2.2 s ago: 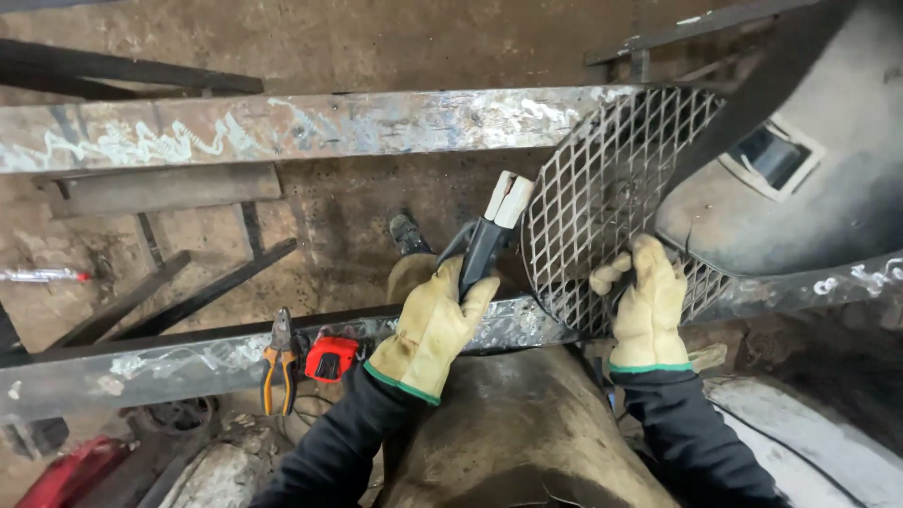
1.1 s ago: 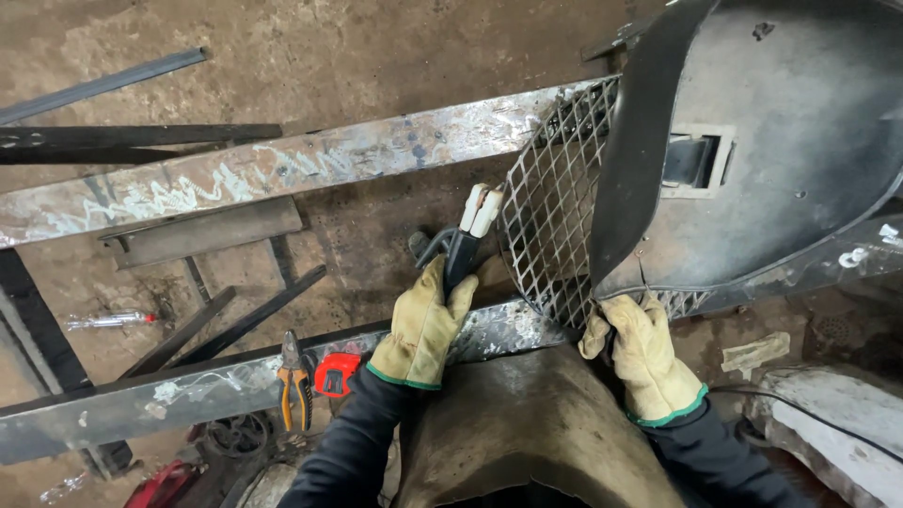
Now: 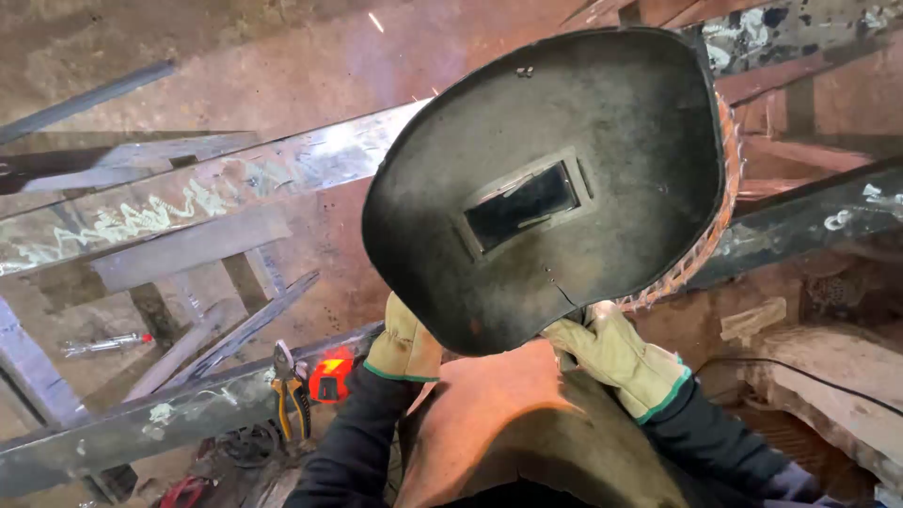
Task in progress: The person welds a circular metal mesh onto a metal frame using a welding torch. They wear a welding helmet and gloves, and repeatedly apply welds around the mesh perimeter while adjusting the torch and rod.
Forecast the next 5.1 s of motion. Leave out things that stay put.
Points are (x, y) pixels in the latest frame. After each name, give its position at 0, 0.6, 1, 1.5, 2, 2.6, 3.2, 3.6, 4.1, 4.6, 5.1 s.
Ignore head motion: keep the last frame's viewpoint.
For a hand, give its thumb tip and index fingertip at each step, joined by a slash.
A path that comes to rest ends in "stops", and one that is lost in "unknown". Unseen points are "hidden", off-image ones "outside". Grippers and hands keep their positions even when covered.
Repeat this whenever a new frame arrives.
black and white electrode holder: hidden hidden (444, 239) (445, 241) (406, 223) (423, 202) (424, 198) (422, 214) (420, 232) (427, 193) (425, 194)
black handheld welding shield: (543, 190) (547, 187) (707, 140) (607, 160) (728, 95) (695, 67) (662, 85) (548, 163) (583, 157) (674, 89) (556, 155)
left hand: (465, 302)/(465, 265) (459, 291)/(459, 268) (454, 272)/(431, 245) (452, 277)/(431, 250) (415, 271)/(404, 256) (423, 241)/(422, 249) (422, 235)/(426, 241) (433, 268)/(443, 257) (428, 238)/(421, 225) (425, 232)/(431, 238) (424, 238)/(417, 217)
right hand: (545, 331)/(552, 341) (546, 328)/(549, 332) (607, 298)/(602, 317) (569, 318)/(553, 320) (610, 250)/(607, 267) (596, 258)/(586, 273) (588, 271)/(577, 282) (530, 306)/(546, 337) (553, 315)/(556, 330) (595, 279)/(583, 281) (534, 311)/(539, 331)

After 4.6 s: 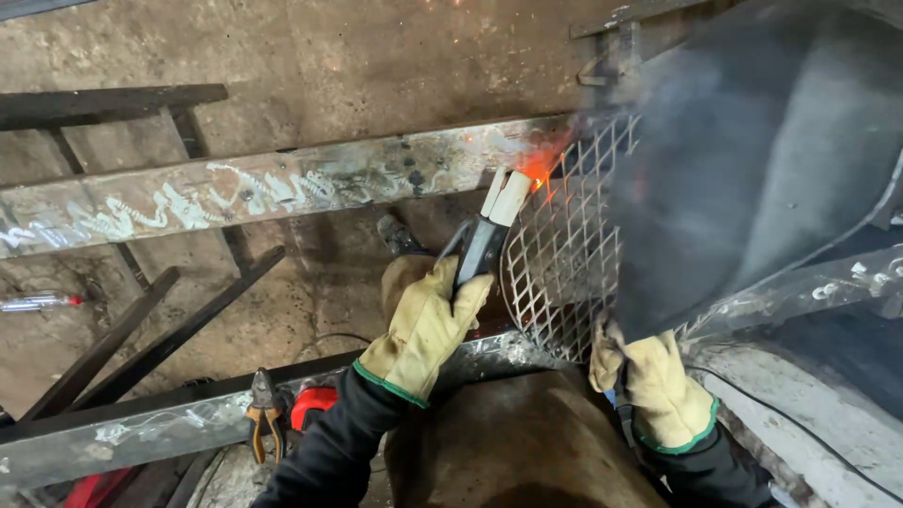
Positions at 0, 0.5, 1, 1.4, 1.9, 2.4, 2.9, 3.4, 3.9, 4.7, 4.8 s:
black and white electrode holder: (488, 234) (482, 231) (476, 229) (459, 253) (470, 207) (480, 216) (478, 215) stops
black handheld welding shield: (762, 169) (619, 206) (756, 176) (794, 168) (795, 161) (776, 167) (642, 208) (639, 211) (705, 195) (800, 180) (797, 182)
left hand: (485, 281)/(484, 282) (477, 283)/(468, 255) (475, 285)/(464, 279) (463, 316)/(460, 300) (470, 259)/(460, 256) (473, 263)/(471, 263) (453, 281)/(457, 265) (438, 277)/(459, 264) (447, 276)/(463, 251) (476, 268)/(471, 262) (473, 265)/(469, 263)
right hand: (638, 341)/(621, 337) (573, 365)/(574, 384) (596, 354)/(590, 361) (645, 286)/(630, 281) (639, 306)/(622, 315) (634, 322)/(622, 336) (573, 359)/(571, 370) (581, 368)/(576, 367) (592, 369)/(580, 379) (645, 302)/(622, 311) (639, 302)/(620, 308)

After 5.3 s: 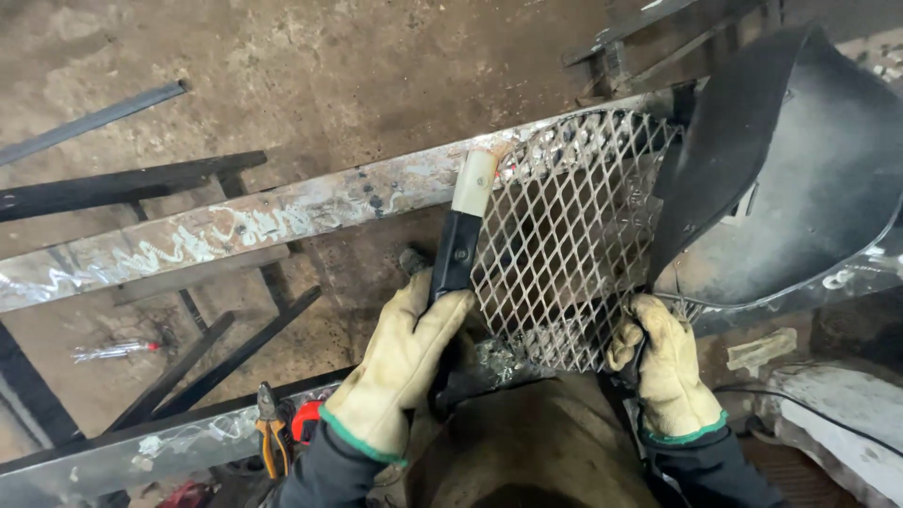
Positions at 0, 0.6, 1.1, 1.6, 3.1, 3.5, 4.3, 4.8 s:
black and white electrode holder: (460, 236) (478, 217) (481, 212) hidden hidden (468, 217) (432, 282) (453, 377)
black handheld welding shield: (776, 176) (828, 165) (824, 162) (699, 208) (697, 196) (839, 181) (733, 201) (691, 102)
left hand: (462, 300)/(465, 285) (483, 266)/(472, 251) (482, 253)/(469, 233) (481, 255)/(464, 232) (477, 253)/(463, 242) (480, 258)/(460, 242) (456, 334)/(454, 321) (479, 421)/(442, 394)
right hand: (645, 304)/(634, 309) (627, 314)/(612, 316) (623, 328)/(605, 320) (581, 350)/(577, 346) (574, 345)/(575, 335) (664, 304)/(650, 323) (619, 299)/(606, 293) (510, 366)/(488, 345)

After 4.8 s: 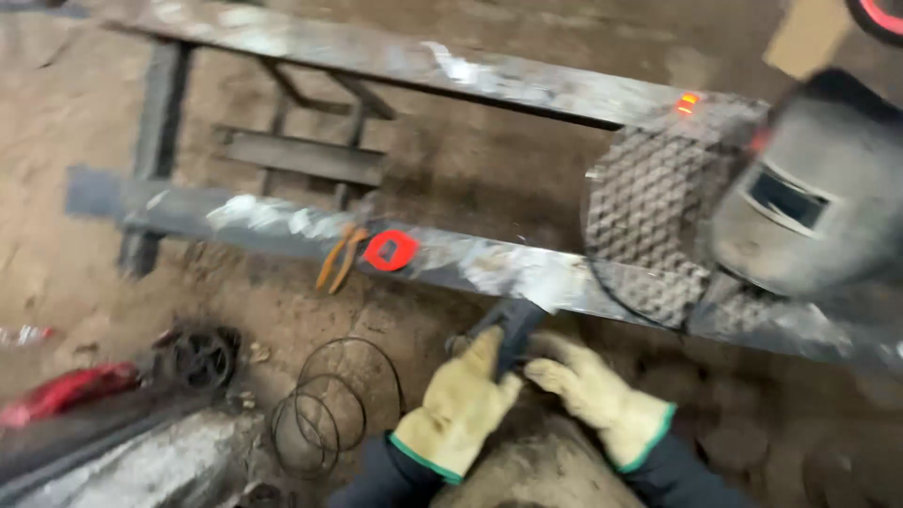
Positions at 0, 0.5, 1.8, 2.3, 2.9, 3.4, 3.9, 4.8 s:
black and white electrode holder: (514, 325) (436, 409) (361, 474) (337, 490) outside (336, 449) (460, 469) (481, 408)
long grey welding rod: hidden hidden hidden hidden (114, 339) (546, 270) (607, 369) (637, 359)
left hand: (513, 375)/(497, 335) (445, 445)/(414, 426) (392, 474)/(390, 465) unknown
right hand: (539, 369)/(525, 348) (505, 447)/(498, 418) (275, 472)/(245, 447) outside (85, 292)/(57, 290) (507, 318)/(504, 315) (594, 381)/(576, 375) (618, 380)/(598, 365)

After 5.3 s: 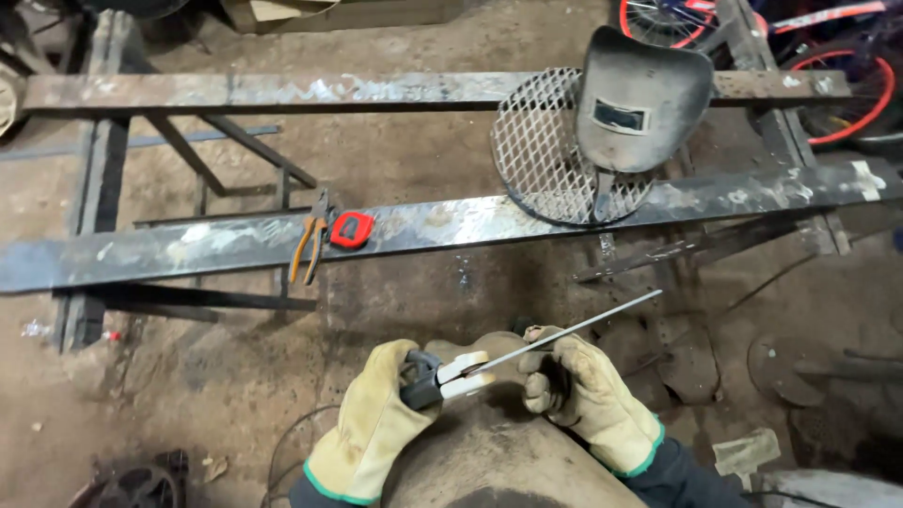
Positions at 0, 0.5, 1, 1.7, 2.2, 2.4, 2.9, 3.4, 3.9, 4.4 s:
black and white electrode holder: (435, 387) (383, 326) (370, 272) (394, 156) (406, 189) (416, 184) (421, 178) (424, 176) (397, 195) (402, 199)
black handheld welding shield: (638, 106) (657, 117) (649, 129) (709, 65) (671, 28) (668, 25) (607, 63) (616, 45) (656, 44) (640, 39)
long grey welding rod: (564, 333) (478, 184) (385, 97) (456, 116) (472, 156) (479, 153) (467, 155) (481, 148) (459, 160) (467, 158)
left hand: (432, 391)/(412, 346) (414, 341)/(404, 351) (410, 270)/(415, 275) (396, 174)/(387, 162) (409, 202)/(399, 187) (417, 194)/(408, 182) (423, 188)/(414, 176) (426, 187)/(415, 175) (402, 211)/(385, 186) (408, 211)/(387, 191)
right hand: (567, 347)/(539, 335) (591, 235)/(607, 238) (603, 257)/(601, 261) (618, 235)/(606, 245) (609, 212)/(599, 230) (603, 220)/(593, 235) (549, 258)/(541, 263) (554, 246)/(545, 253) (583, 244)/(577, 259) (568, 246)/(567, 262)

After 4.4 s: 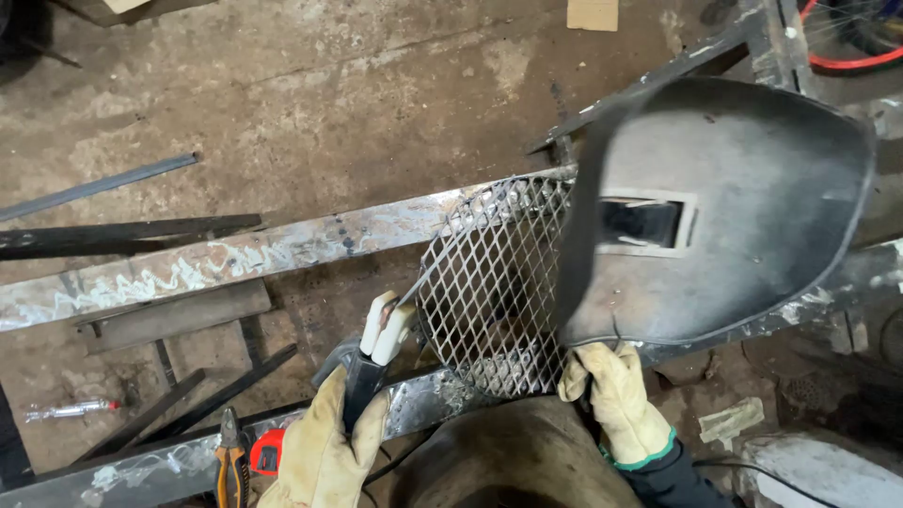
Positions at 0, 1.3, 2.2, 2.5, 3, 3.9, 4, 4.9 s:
black and white electrode holder: (370, 373) (371, 403) (379, 386) (378, 378) (366, 385) (376, 389) (375, 390) (376, 381)
black handheld welding shield: (713, 214) (707, 202) (702, 200) (704, 198) (702, 194) (682, 197) (688, 192) (691, 191)
left hand: (382, 401)/(348, 357) (382, 435)/(340, 393) (392, 415)/(358, 376) (389, 415)/(347, 382) (378, 417)/(345, 379) (387, 420)/(346, 392) stops
right hand: (582, 350)/(583, 373) (586, 343)/(581, 359) (589, 345)/(588, 361) (588, 340)/(583, 356) (589, 342)/(591, 360) (580, 346)/(569, 351) (583, 345)/(571, 350) (592, 342)/(578, 356)

